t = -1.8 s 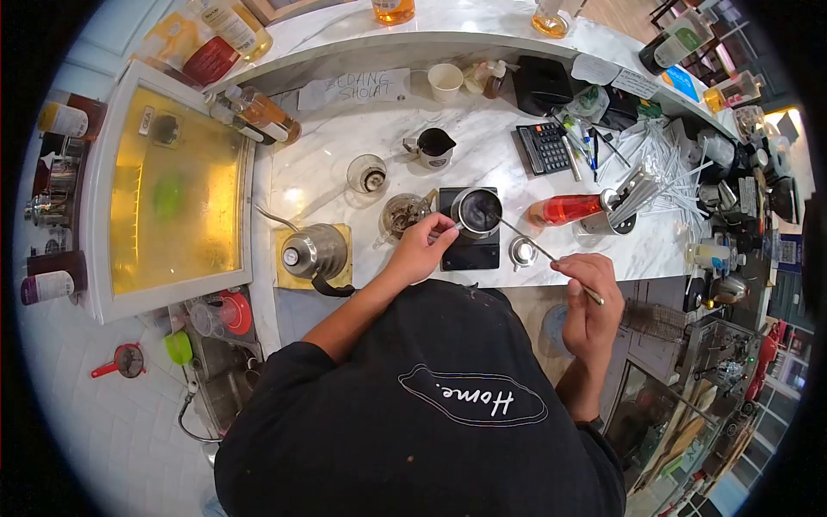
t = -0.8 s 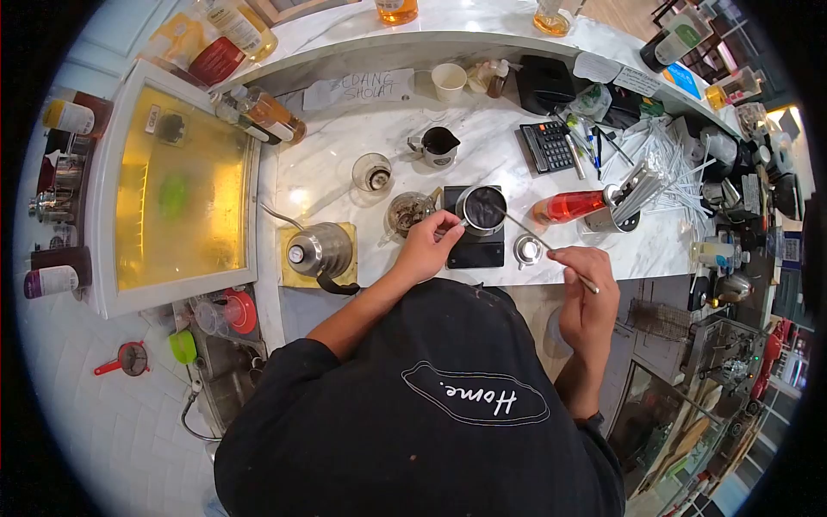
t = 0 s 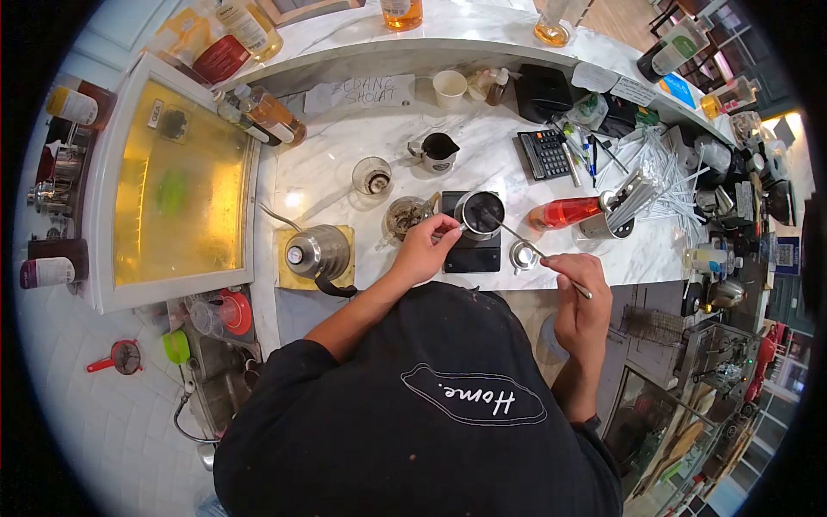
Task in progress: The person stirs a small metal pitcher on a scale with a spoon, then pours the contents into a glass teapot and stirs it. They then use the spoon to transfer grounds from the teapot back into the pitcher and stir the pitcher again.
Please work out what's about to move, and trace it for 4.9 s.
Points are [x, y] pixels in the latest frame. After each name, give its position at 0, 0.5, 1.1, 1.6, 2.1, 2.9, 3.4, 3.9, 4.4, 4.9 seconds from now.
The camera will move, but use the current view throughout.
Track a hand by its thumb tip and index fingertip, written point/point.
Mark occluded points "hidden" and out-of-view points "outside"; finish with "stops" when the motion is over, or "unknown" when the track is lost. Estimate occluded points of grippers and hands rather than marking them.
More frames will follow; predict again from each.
long thin metal bar spoon: [532, 248] [534, 242] [545, 242] [546, 250] [538, 251] [534, 256] [532, 254] [534, 252] [541, 256] [544, 262]
right hand: [560, 272]/[553, 261] [562, 270]/[556, 257] [573, 268]/[568, 257] [573, 272]/[567, 261] [567, 275]/[560, 263] [566, 281]/[557, 269] [562, 279]/[553, 267] [561, 281]/[554, 269] [571, 285]/[565, 273] [573, 287]/[565, 276]

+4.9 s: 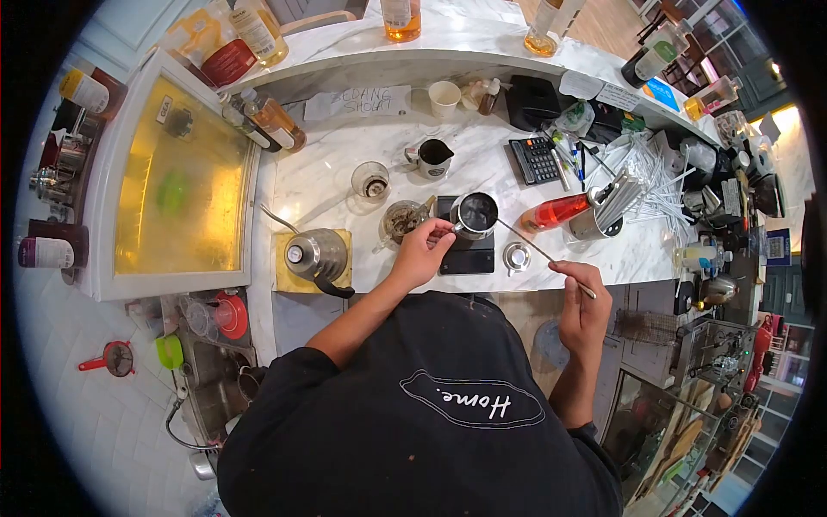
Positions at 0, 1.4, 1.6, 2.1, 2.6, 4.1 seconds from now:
long thin metal bar spoon: [538, 251] [537, 250] [551, 250] [570, 220] [503, 141] [486, 151]
round glass teapot: [404, 221] [404, 221] [404, 221] [404, 221] [404, 221] [408, 238]
left hand: [452, 234]/[451, 226] [453, 236]/[452, 222] [451, 236]/[448, 219] [436, 246]/[431, 234] [393, 244]/[388, 236] [391, 244]/[397, 260]
right hand: [566, 274]/[558, 263] [564, 275]/[558, 265] [579, 272]/[571, 265] [623, 244]/[608, 234] [547, 142]/[535, 138] [547, 184]/[523, 188]

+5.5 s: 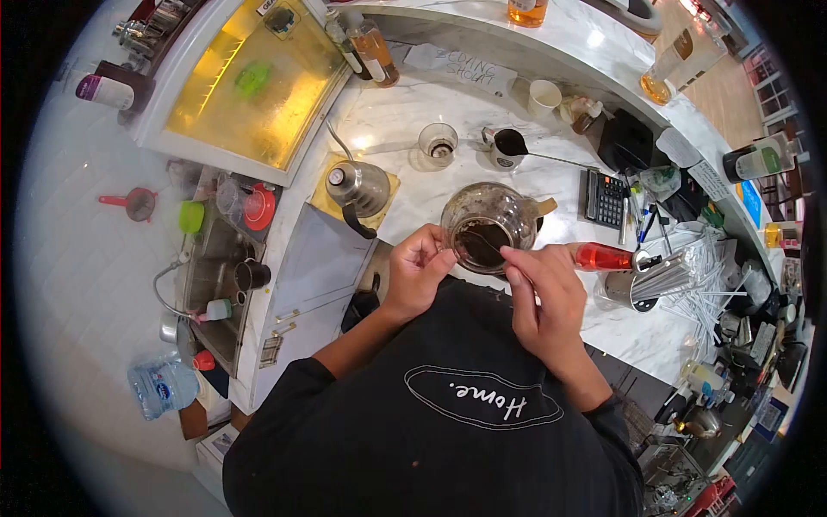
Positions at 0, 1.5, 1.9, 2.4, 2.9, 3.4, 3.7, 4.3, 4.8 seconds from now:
round glass teapot: [488, 226] [484, 222] [487, 228] [485, 227] [485, 220] [494, 217] [498, 204] [481, 183] [475, 185]
short metal spoon: [494, 248] [489, 265] [491, 264] [504, 270] [504, 267] [523, 265] [540, 243] [574, 244] [571, 236]
left hand: [452, 248]/[434, 261] [451, 258]/[425, 266] [452, 263]/[427, 268] [455, 266]/[428, 270] [457, 261]/[428, 264] [471, 252]/[438, 256] [478, 236]/[450, 245] [462, 206]/[447, 224] [455, 209]/[441, 226]
right hand: [507, 268]/[506, 247] [502, 318]/[491, 297] [505, 315]/[496, 296] [517, 311]/[517, 295] [511, 305]/[511, 289] [535, 273]/[525, 261] [566, 251]/[552, 239] [607, 263]/[599, 248] [590, 270]/[593, 254]

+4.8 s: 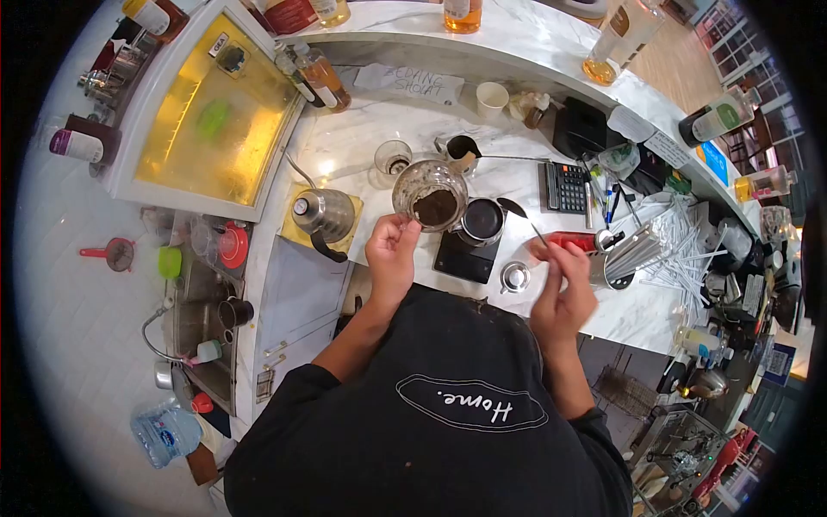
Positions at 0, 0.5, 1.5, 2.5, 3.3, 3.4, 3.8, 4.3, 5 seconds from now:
round glass teapot: [430, 195] [440, 212] [453, 228] [453, 222] [419, 210] [418, 211] [419, 221] [384, 198] [380, 155]
short metal spoon: [532, 229] [468, 263] [489, 285] [498, 255] [519, 232] [530, 230] [438, 272] [396, 241] [380, 190]
left hand: [414, 221]/[403, 240] [422, 253]/[399, 261] [440, 270]/[409, 274] [437, 256]/[415, 268] [403, 239]/[391, 259] [401, 239]/[391, 257] [398, 260]/[381, 260] [364, 241]/[348, 240] [362, 199]/[347, 202]
right hand: [550, 258]/[549, 242] [482, 286]/[479, 271] [497, 305]/[497, 288] [523, 255]/[508, 245] [530, 251]/[529, 237] [542, 257]/[543, 242] [459, 295]/[451, 283] [414, 268]/[397, 248] [402, 221]/[383, 195]

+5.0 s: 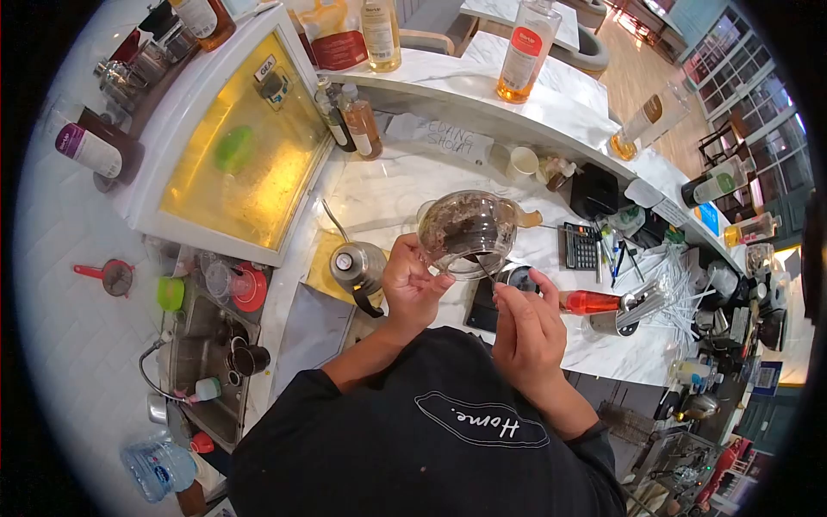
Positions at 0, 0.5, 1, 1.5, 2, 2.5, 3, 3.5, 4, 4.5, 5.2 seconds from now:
round glass teapot: [468, 233] [474, 221] [483, 223] [498, 238] [503, 243] [477, 226] [482, 237] [495, 256] [497, 256] [496, 248] [497, 248]
short metal spoon: [488, 275] [498, 265] [515, 272] [511, 294] [536, 289] [571, 294] [588, 295] [514, 298] [518, 297] [515, 288] [519, 280]
left hand: [453, 275]/[428, 274] [464, 263]/[435, 265] [468, 269]/[442, 264] [479, 280]/[452, 274] [485, 274]/[461, 277] [461, 252]/[443, 264] [465, 261]/[447, 271] [471, 291]/[450, 284] [476, 293]/[456, 285] [478, 288]/[456, 281] [480, 277]/[458, 278]
right hand: [502, 302]/[499, 284] [512, 293]/[511, 272] [528, 304]/[530, 280] [524, 318]/[525, 299] [551, 290]/[539, 279] [591, 313]/[585, 300] [595, 324]/[600, 310] [517, 320]/[521, 300] [526, 314]/[525, 299] [520, 314]/[523, 293] [541, 283]/[529, 277]

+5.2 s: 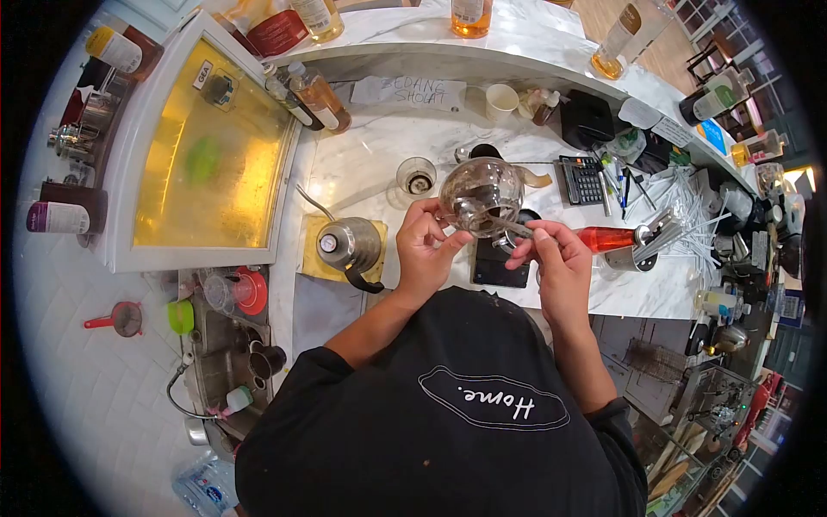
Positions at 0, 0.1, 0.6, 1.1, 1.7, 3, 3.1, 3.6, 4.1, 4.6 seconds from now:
round glass teapot: [482, 196] [480, 193] [465, 191] [472, 198] [467, 205] [459, 208] [456, 215] [469, 228] [445, 231] [441, 236]
short metal spoon: [513, 227] [522, 229] [560, 243] [515, 232] [491, 244] [557, 242] [558, 247] [505, 243] [445, 227] [445, 227]
left hand: [468, 232]/[444, 237] [468, 230]/[443, 236] [452, 220]/[432, 233] [454, 228]/[433, 238] [454, 246]/[430, 246] [440, 228]/[431, 245] [436, 235]/[428, 252] [451, 252]/[433, 265] [434, 249]/[425, 267] [432, 246]/[427, 263]
right hand: [539, 228]/[523, 222] [543, 228]/[529, 222] [581, 256]/[577, 244] [541, 254]/[535, 237] [506, 262]/[499, 244] [587, 254]/[578, 242] [579, 264]/[575, 249] [530, 275]/[525, 259] [551, 242]/[557, 217] [554, 168]/[554, 162]

